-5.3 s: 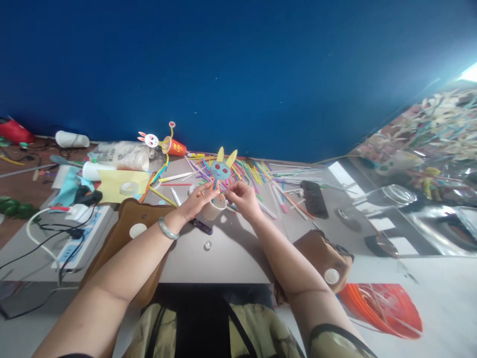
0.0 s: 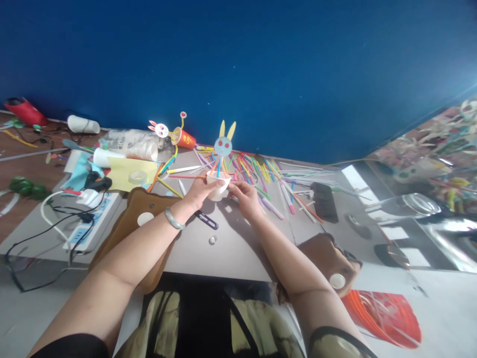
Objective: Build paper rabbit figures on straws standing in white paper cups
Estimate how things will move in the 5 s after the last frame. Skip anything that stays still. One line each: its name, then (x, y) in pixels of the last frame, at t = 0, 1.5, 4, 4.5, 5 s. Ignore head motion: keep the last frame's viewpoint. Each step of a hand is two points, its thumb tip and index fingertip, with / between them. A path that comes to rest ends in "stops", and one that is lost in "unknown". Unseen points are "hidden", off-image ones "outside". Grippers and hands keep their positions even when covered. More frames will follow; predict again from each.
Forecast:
brown hot water bag: (331, 265) (331, 265) (344, 301) (321, 275) (316, 271)
clear glass tea bottle: (397, 211) (397, 211) (397, 211) (391, 216) (395, 222)
left hand: (227, 180)/(221, 175) (251, 228)/(246, 237) (303, 258)/(293, 259) (279, 230)/(270, 237) unknown
right hand: (228, 183)/(227, 186) (236, 175)/(235, 174) (377, 222)/(407, 223) (379, 208)/(396, 210) (381, 216)/(399, 218)

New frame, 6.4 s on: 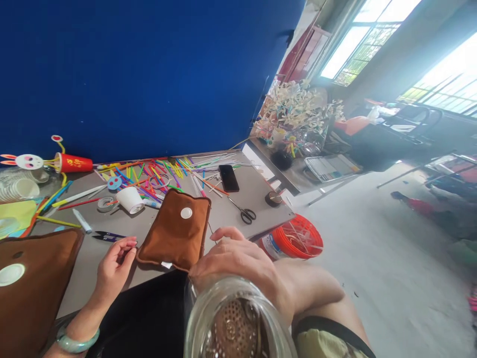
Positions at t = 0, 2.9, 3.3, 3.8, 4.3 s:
clear glass tea bottle: (237, 320) (277, 219) (263, 162) (253, 161) (251, 158)
left hand: (134, 247)/(134, 242) (133, 260)/(133, 256) stops
right hand: outside/(198, 278) (244, 225)/(249, 181) (250, 168)/(263, 160) (247, 161)/(257, 158) (239, 166)/(252, 162)

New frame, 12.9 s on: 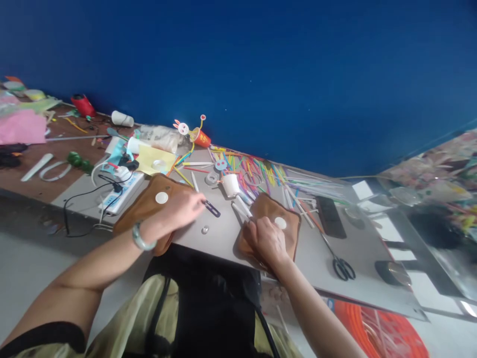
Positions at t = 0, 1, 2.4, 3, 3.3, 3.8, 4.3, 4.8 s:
brown hot water bag: (153, 207) (160, 216) (151, 206) (153, 209) (153, 209) (154, 211) (161, 208) (161, 208)
dark thread snips: (212, 208) (212, 208) (212, 208) (202, 200) (179, 181) (193, 192) (213, 207) (213, 207)
left hand: (201, 206)/(203, 205) (182, 180)/(178, 178) (166, 163)/(159, 166) (168, 166)/(163, 168) (171, 167)/(165, 168) (174, 168)/(169, 170) (199, 180)/(194, 180) (205, 206)/(202, 203)
right hand: (251, 221)/(255, 229) (248, 219)/(254, 224) (229, 240)/(232, 239) (200, 206)/(199, 203) (178, 181)/(179, 180) (189, 182)/(188, 182) (230, 231)/(229, 231) (251, 235)/(250, 239)

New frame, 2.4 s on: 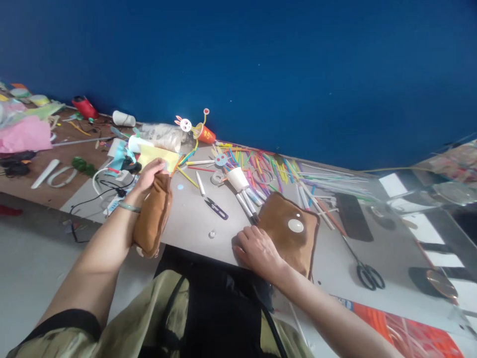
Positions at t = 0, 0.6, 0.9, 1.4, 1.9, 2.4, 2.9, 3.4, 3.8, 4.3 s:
dark thread snips: (216, 208) (207, 203) (183, 182) (198, 195) (219, 212) stops
small clear tape roll: (212, 234) (212, 234) (212, 234) (212, 234) (212, 234) (212, 234) (212, 234) (211, 231) (224, 219) (230, 195)
left hand: (167, 166)/(161, 168) (170, 168)/(165, 170) (173, 169)/(167, 171) (177, 170)/(171, 172) (202, 183)/(198, 182) (210, 211)/(207, 207) (209, 226)/(211, 221) (213, 235)/(211, 232) (227, 224)/(225, 219) (230, 203)/(231, 198)
right hand: (238, 244)/(241, 243) (205, 209)/(204, 206) (182, 183)/(183, 181) (193, 184)/(192, 183) (238, 234)/(238, 235) (261, 240)/(260, 243) (241, 237)/(239, 237) (243, 237)/(240, 237) (258, 207)/(255, 203) (251, 199)/(254, 199)

